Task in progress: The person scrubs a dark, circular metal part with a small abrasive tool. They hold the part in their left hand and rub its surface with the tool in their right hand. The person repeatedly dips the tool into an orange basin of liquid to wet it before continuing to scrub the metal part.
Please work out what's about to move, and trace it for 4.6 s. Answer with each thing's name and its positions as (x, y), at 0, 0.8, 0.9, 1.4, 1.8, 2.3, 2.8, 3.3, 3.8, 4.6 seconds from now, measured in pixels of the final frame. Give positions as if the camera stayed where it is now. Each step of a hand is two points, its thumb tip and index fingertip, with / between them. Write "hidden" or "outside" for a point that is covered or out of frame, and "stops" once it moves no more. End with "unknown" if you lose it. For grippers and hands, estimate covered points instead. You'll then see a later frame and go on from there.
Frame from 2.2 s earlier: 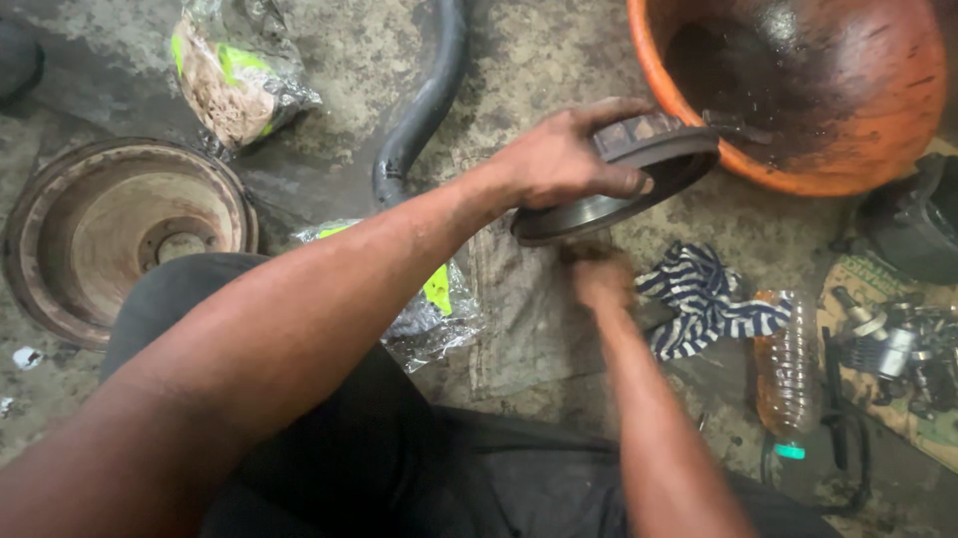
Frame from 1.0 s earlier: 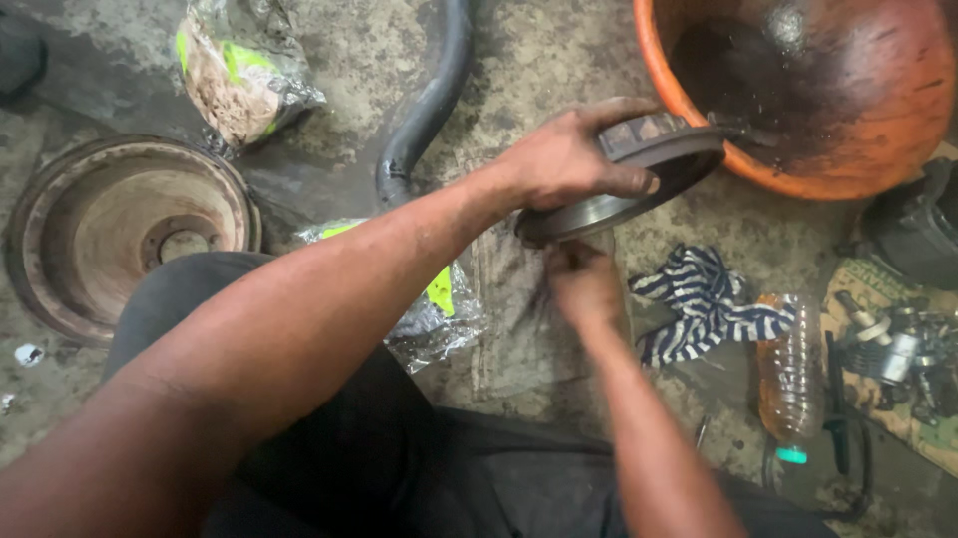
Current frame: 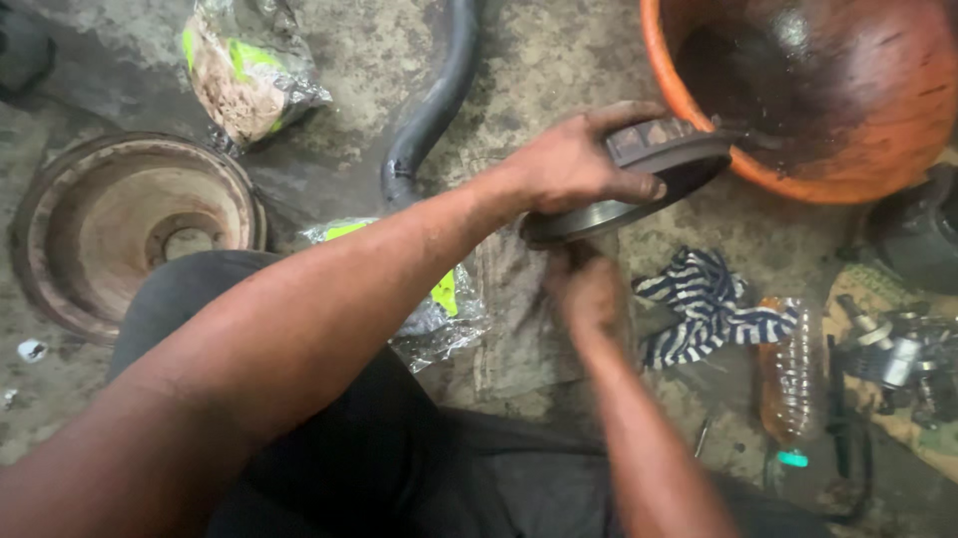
small abrasive piece: (572, 254) (609, 239) (566, 255) (581, 248) (647, 229) (588, 252) (633, 230) (629, 233) (598, 247) (629, 231)
right hand: (559, 252)/(566, 250) (582, 241)/(603, 248) (555, 253)/(569, 261) (572, 250)/(588, 252) (650, 224)/(647, 221) (592, 247)/(596, 248) (629, 220)/(629, 232) (626, 222)/(627, 228) (599, 232)/(602, 241) (627, 218)/(628, 223)

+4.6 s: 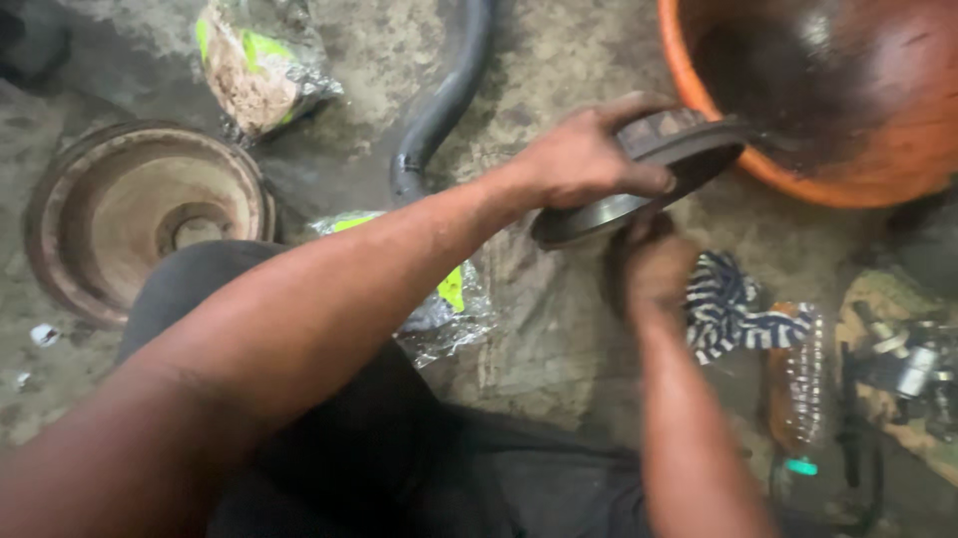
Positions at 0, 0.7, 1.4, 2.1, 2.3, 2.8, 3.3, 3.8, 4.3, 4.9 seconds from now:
dark round metal drum: (639, 176) (643, 179) (630, 170) (632, 174) (626, 178) (627, 178) (603, 190) stops
small abrasive piece: (638, 229) (632, 233) (599, 241) (609, 244) (601, 246) (624, 236) (620, 226) (652, 214) (587, 241) (573, 250)
left hand: (658, 188)/(668, 106) (659, 193)/(675, 107) (652, 168)/(657, 90) (650, 178)/(655, 100) (647, 186)/(654, 104) (646, 184)/(649, 101) (646, 174)/(641, 121) (647, 176)/(636, 97) (650, 172)/(642, 109) (650, 179)/(636, 113)
right hand: (637, 216)/(637, 221) (601, 230)/(612, 242) (610, 248)/(611, 233) (600, 242)/(614, 236) (589, 249)/(611, 240) (614, 227)/(626, 222) (624, 231)/(633, 216) (653, 219)/(653, 197) (594, 229)/(602, 227) (576, 242)/(583, 245)

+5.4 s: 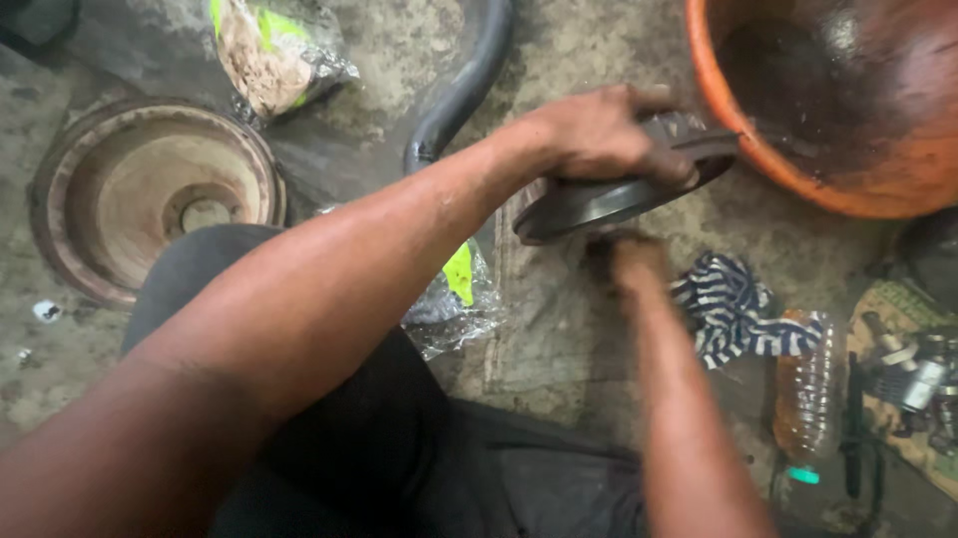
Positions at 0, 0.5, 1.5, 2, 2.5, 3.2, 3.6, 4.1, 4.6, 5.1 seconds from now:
dark round metal drum: (626, 179) (625, 183) (613, 184) (612, 178) (612, 181) (638, 181) (585, 211) (608, 195) (608, 195) (614, 190)
small abrasive piece: (606, 239) (605, 237) (626, 242) (644, 315) (605, 306) (662, 212) (616, 250) (652, 224) (575, 257) (577, 258)
left hand: (673, 178)/(670, 106) (678, 184)/(675, 116) (674, 169)/(662, 108) (667, 162)/(657, 98) (669, 164)/(663, 101) (593, 238)/(651, 96) (652, 177)/(618, 61) (652, 181)/(674, 107) (656, 190)/(684, 123) (663, 185)/(689, 129)
right hand: (605, 248)/(592, 259) (611, 246)/(593, 247) (598, 269)/(617, 254) (650, 352)/(651, 333) (632, 316)/(652, 317) (658, 212)/(662, 219) (612, 259)/(629, 239) (652, 214)/(655, 212) (576, 248)/(580, 250) (579, 255)/(577, 258)

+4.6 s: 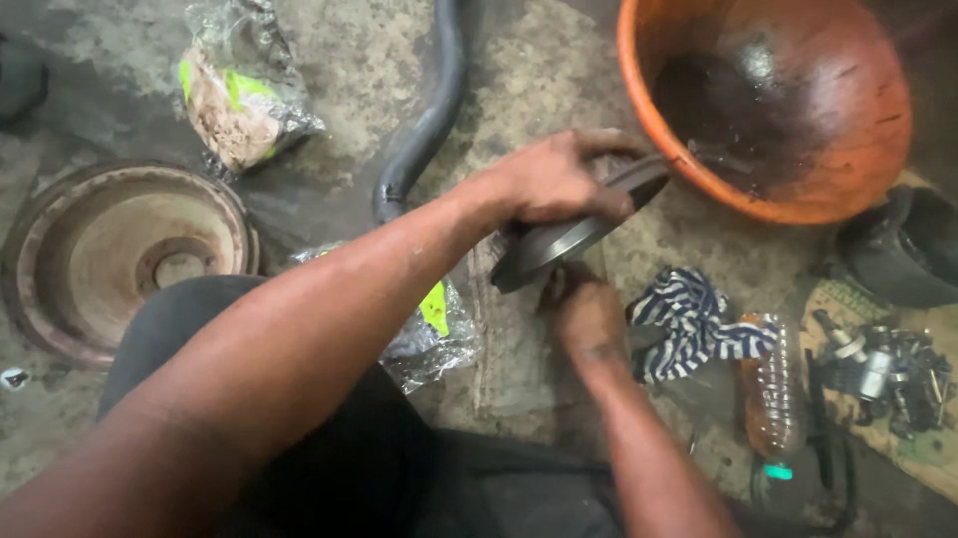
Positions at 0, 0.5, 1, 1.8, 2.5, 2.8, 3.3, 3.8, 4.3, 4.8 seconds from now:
dark round metal drum: (579, 221) (584, 215) (613, 200) (600, 204) (608, 199) (585, 195) (613, 185) (593, 182) (609, 196) (601, 194)
small abrasive piece: (557, 278) (560, 278) (613, 239) (598, 248) (559, 265) hidden hidden hidden (631, 249) (581, 251)
left hand: (622, 214)/(643, 150) (628, 210)/(649, 154) (612, 222)/(667, 138) (600, 221)/(656, 147) (610, 219)/(666, 145) (580, 202)/(621, 134) (598, 195)/(646, 123) (579, 189)/(628, 117) (606, 199)/(646, 130) (600, 203)/(644, 134)
right hand: (557, 270)/(561, 271) (561, 276)/(560, 278) (612, 230)/(615, 234) (593, 236)/(596, 256) (542, 254)/(552, 244) (601, 329)/(570, 315) (582, 378)/(572, 349) (603, 369)/(594, 335) (635, 259)/(637, 236) (581, 242)/(590, 236)

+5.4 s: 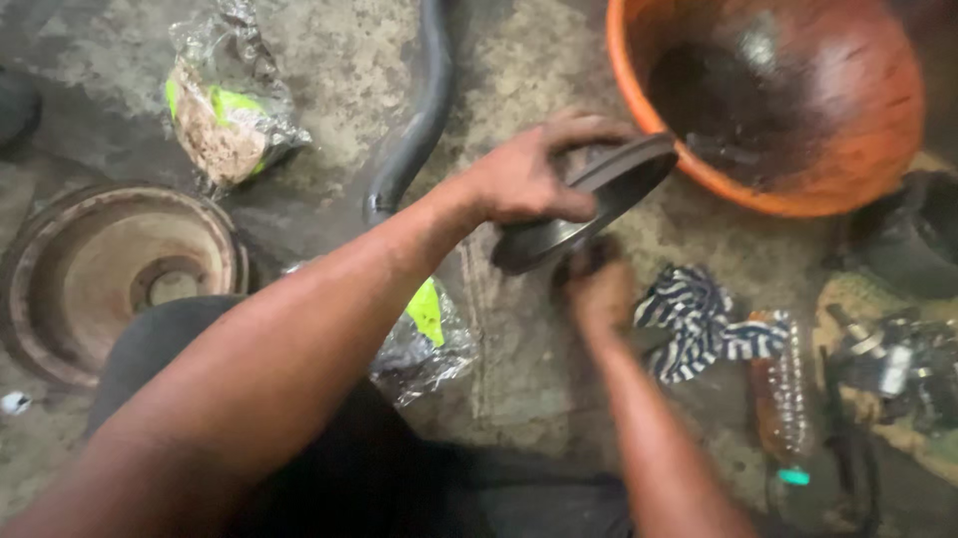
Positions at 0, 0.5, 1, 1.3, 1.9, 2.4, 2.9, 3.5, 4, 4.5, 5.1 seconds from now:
small abrasive piece: (584, 254) (589, 243) (558, 279) (572, 266) (589, 252) (539, 276) (562, 268) (564, 264) (563, 269) (550, 278) (557, 275)
left hand: (584, 222)/(626, 146) (579, 225)/(624, 152) (578, 221)/(629, 147) (579, 224)/(630, 152) (567, 220)/(616, 153) (565, 229)/(622, 156) (568, 220)/(619, 149) (575, 216)/(621, 147) (572, 206)/(612, 137) stops
right hand: (578, 250)/(591, 250) (589, 246)/(599, 244) (554, 274)/(573, 253) (565, 257)/(571, 255) (579, 245)/(599, 241) (545, 270)/(558, 266) (555, 263)/(567, 246) (553, 261)/(569, 248) (568, 269)/(562, 278) (540, 279)/(542, 269) (544, 271)/(545, 264)

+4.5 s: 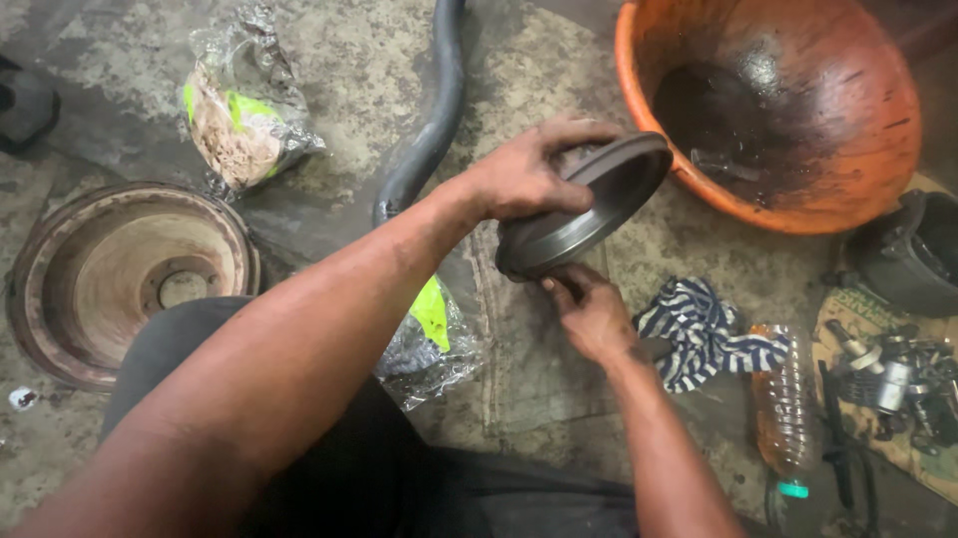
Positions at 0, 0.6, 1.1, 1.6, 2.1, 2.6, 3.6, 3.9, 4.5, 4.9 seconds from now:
small abrasive piece: (557, 279) (564, 278) (531, 275) (561, 276) (549, 276) (546, 279) (555, 278) (538, 272) (526, 266) (553, 273)
right hand: (548, 281)/(549, 271) (551, 273)/(553, 267) (528, 287)/(528, 289) (562, 279)/(556, 271) (546, 285)/(535, 270) (543, 275)/(549, 266) (551, 277)/(559, 279) (529, 270)/(538, 274) (533, 270)/(538, 282) (541, 260)/(554, 269)

